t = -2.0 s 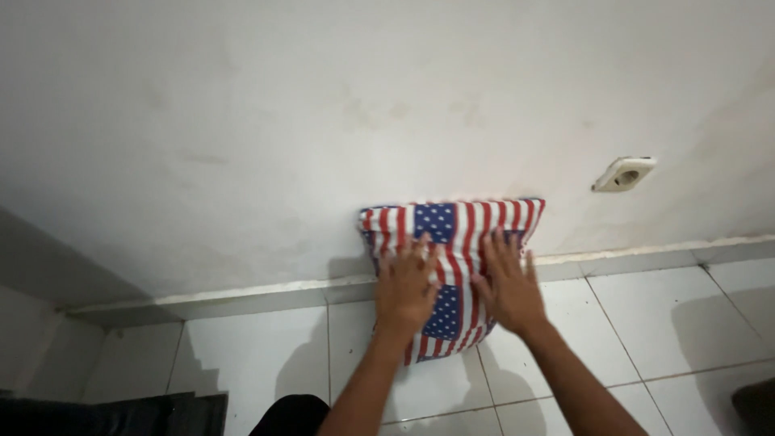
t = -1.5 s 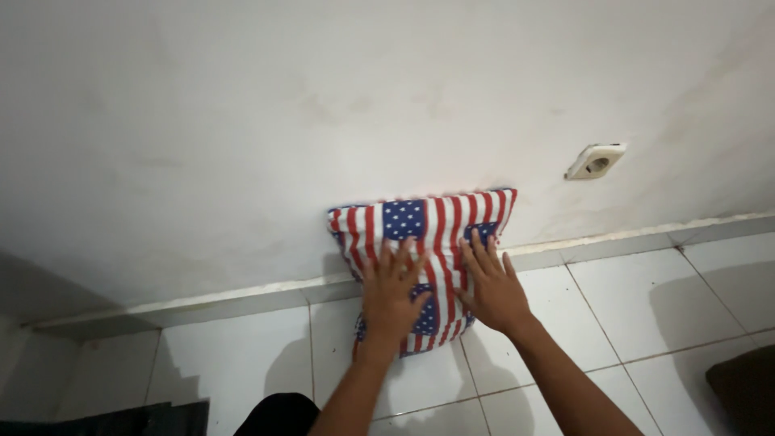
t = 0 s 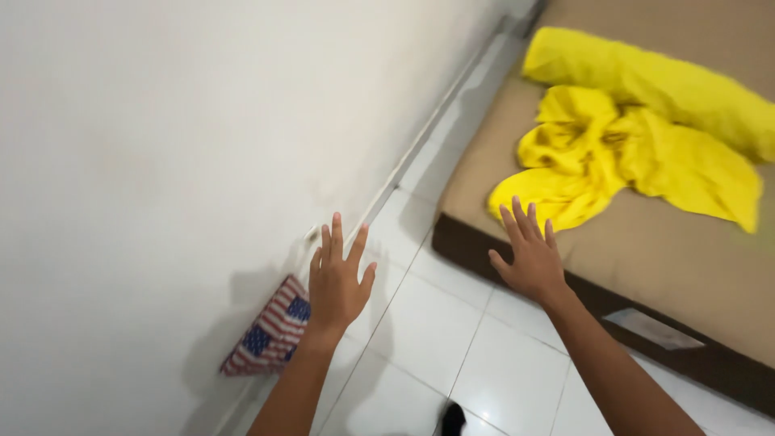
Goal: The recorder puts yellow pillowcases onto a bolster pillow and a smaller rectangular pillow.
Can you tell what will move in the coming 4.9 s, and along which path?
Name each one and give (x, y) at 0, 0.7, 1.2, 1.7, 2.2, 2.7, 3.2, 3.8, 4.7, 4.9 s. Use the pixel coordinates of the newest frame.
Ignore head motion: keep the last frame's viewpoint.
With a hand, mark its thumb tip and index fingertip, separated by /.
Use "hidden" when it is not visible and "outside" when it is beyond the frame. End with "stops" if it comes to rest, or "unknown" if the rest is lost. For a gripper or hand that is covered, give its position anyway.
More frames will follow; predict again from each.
crumpled yellow sheet: (605, 157) (605, 157) (605, 157) (605, 157) (605, 157) (605, 157) (605, 157) (605, 157) (606, 187) (601, 193)
left hand: (372, 265)/(363, 225) (539, 217)/(549, 176) (597, 188)/(606, 150) (602, 132)/(612, 100) (600, 115)/(608, 85) (604, 112)/(609, 88) (613, 127)/(612, 108) (593, 166)/(592, 149) (601, 195)/(599, 165) (590, 194)/(595, 175)
right hand: (491, 256)/(503, 207) (718, 283)/(757, 240) (769, 269)/outside (749, 218)/outside (744, 193)/outside (736, 181)/(773, 150) (713, 168)/(736, 142) (643, 184)/(660, 167) (611, 185)/(634, 170) (618, 193)/(629, 175)

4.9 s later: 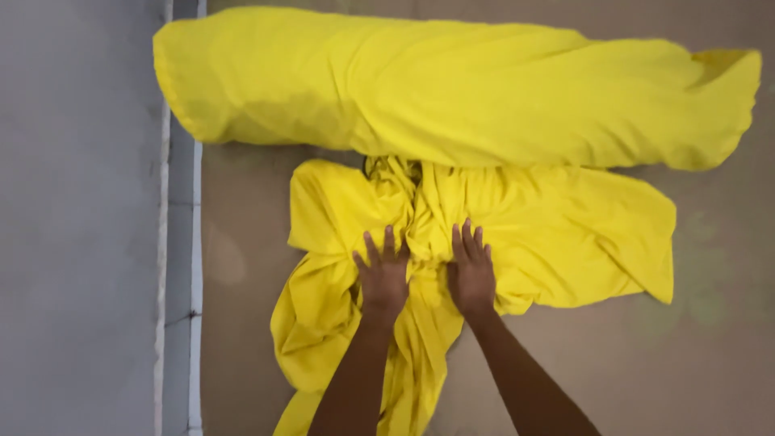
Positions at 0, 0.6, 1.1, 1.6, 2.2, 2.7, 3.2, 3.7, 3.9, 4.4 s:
yellow bolster pillow: (458, 92) (458, 92) (458, 92) (458, 92) (458, 92) (458, 92) (458, 92) (390, 123) (388, 123) (396, 111)
crumpled yellow sheet: (426, 260) (424, 282) (419, 331) (391, 427) (370, 337) (307, 302) stops
left hand: (407, 278)/(403, 236) (386, 329)/(380, 283) outside/(420, 402) outside outside (357, 298)/(336, 241) (369, 235)/(355, 188) (358, 197)/(358, 122) (347, 182)/(356, 122) (364, 181)/(366, 126)
right hand: (449, 266)/(457, 226) (477, 269)/(472, 246) outside/(445, 427) outside outside/(397, 361) (463, 263)/(467, 205) (440, 229)/(441, 161) (422, 216)/(437, 146) (419, 208)/(432, 142) (451, 187)/(444, 134)

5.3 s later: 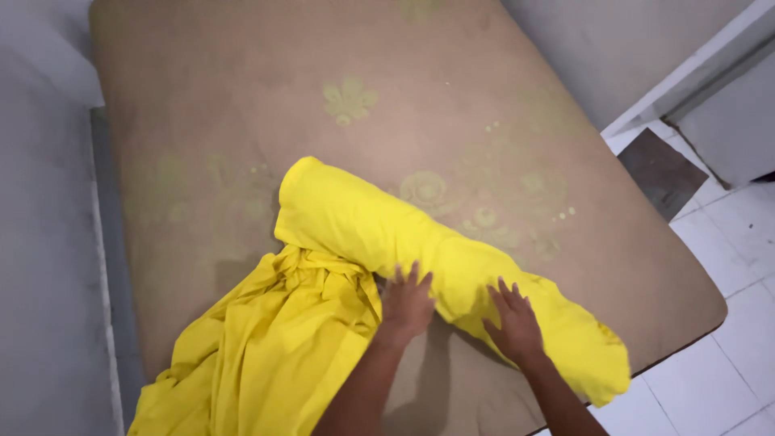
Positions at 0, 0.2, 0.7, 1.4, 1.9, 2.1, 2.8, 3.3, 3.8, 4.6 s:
yellow bolster pillow: (454, 276) (496, 277) stops
left hand: (433, 301)/(429, 272) (402, 330)/(393, 297) outside/(322, 421) outside outside outside outside (677, 426)/(635, 404) (680, 407)/(638, 389) (538, 302)/(510, 281)
right hand: (485, 321)/(490, 285) (476, 331)/(479, 293) (443, 376)/(426, 333) outside outside/(553, 428) outside/(582, 411) (692, 411)/(666, 368) (741, 344)/(717, 303) (736, 326)/(712, 286) (586, 263)/(570, 226)

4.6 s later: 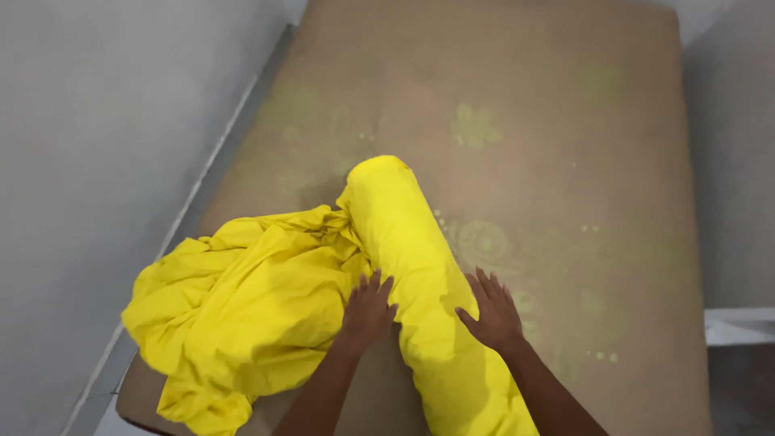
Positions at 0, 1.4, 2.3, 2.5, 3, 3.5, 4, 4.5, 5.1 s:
yellow bolster pillow: (436, 300) (479, 240) (508, 235) (506, 231) (519, 245) (518, 293) (521, 306) (528, 314) (516, 316)
left hand: (395, 308)/(389, 277) (444, 245)/(455, 220) (458, 252)/(457, 224) (461, 240)/(458, 214) (465, 274)/(462, 252) (486, 286)/(485, 263) (478, 304)/(480, 280) (483, 312)/(484, 288) (485, 306)/(485, 284)
right hand: (459, 311)/(470, 275) (514, 267)/(506, 238) (518, 290)/(529, 266) (517, 262)/(529, 243) (506, 256)/(527, 232) (512, 318)/(520, 296) (601, 333)/(615, 311) (548, 341)/(562, 313) (532, 356)/(558, 313)

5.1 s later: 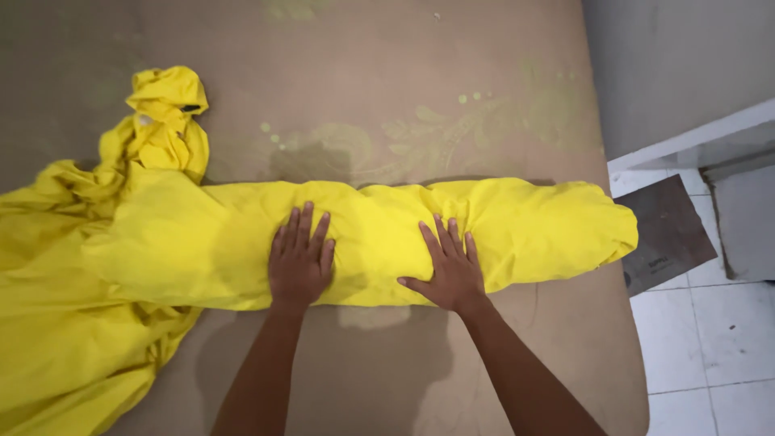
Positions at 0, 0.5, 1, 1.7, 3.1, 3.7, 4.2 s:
yellow bolster pillow: (369, 245) (367, 244) (367, 243) (374, 239) (375, 234) (387, 271) (375, 323)
left hand: (331, 242)/(325, 214) (330, 239)/(324, 211) (326, 239)/(317, 209) (328, 238)/(318, 206) (326, 235)/(319, 203) (338, 311)/(332, 277) (335, 306)/(331, 278)
right hand: (399, 282)/(423, 223) (397, 277)/(422, 221) (393, 273)/(416, 217) (392, 268)/(415, 218) (391, 265)/(416, 216) (382, 263)/(397, 227) (372, 354)/(390, 319)

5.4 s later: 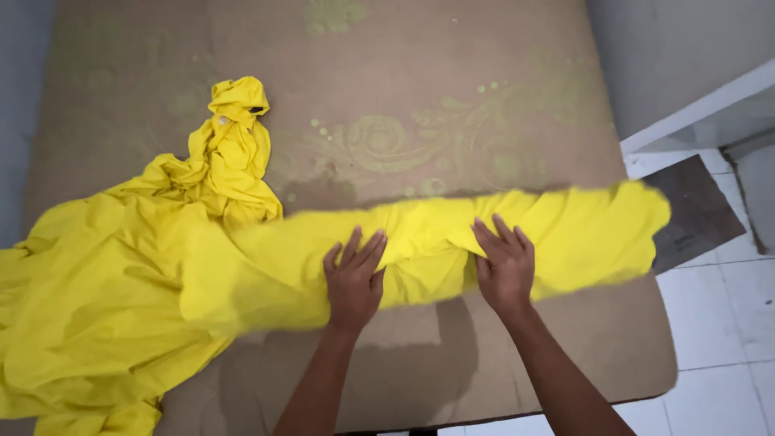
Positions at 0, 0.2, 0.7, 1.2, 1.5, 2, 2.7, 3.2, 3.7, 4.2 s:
yellow bolster pillow: (430, 252) (429, 229) (431, 248) (431, 255) (432, 256) (424, 259) (403, 260) (39, 329) hidden hidden
left hand: (380, 273)/(384, 243) (380, 277)/(387, 248) (402, 267)/(392, 234) (397, 283)/(383, 247) (399, 269)/(376, 243) (398, 297)/(384, 235) (355, 287)/(351, 240) outside unknown
right hand: (482, 257)/(473, 229) (483, 271)/(474, 249) (458, 276)/(461, 249) (489, 270)/(505, 234) (452, 284)/(463, 228) (433, 290)/(438, 237) (462, 268)/(442, 228) (308, 291)/(128, 199) unknown

